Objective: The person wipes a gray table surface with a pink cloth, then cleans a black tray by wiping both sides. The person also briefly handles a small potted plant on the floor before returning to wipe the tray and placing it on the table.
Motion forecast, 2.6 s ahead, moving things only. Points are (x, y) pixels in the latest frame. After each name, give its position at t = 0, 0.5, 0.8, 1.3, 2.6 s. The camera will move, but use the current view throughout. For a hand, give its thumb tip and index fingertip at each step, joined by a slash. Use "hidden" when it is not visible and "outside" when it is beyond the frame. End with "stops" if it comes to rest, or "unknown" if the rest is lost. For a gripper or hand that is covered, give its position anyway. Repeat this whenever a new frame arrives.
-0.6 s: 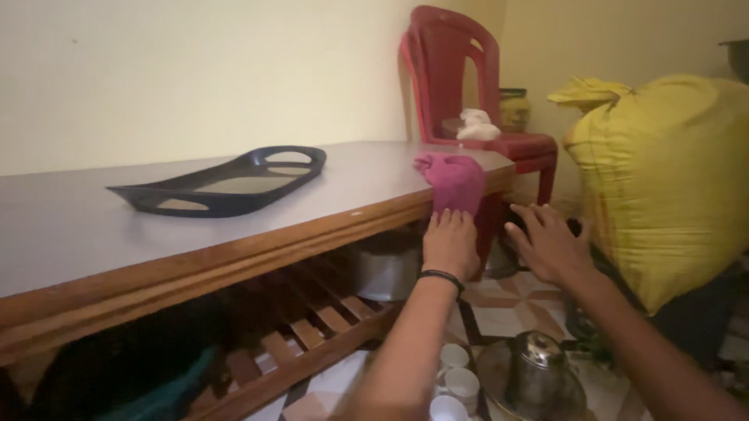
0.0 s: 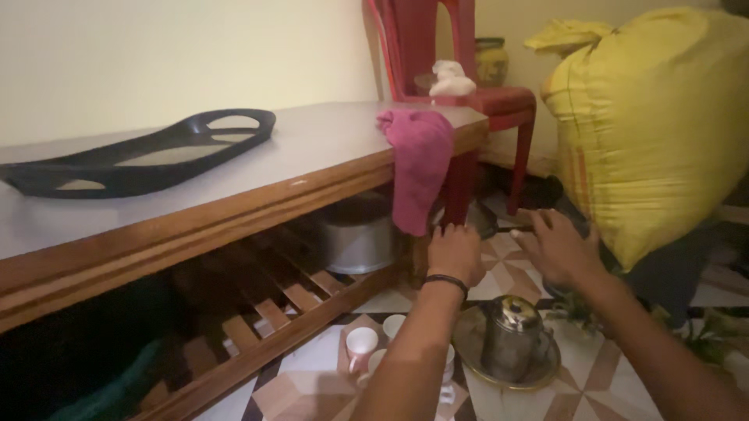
steel kettle with lid: (513, 338) (513, 338) (514, 335) (518, 340) (497, 125)
left hand: (474, 260)/(469, 241) (488, 295)/(475, 272) (511, 330)/(488, 296) (513, 343)/(501, 308) (519, 155)/(454, 61)
right hand: (517, 236)/(528, 212) (502, 292)/(512, 256) (507, 335)/(513, 277) (520, 348)/(516, 298) (496, 102)/(543, 64)

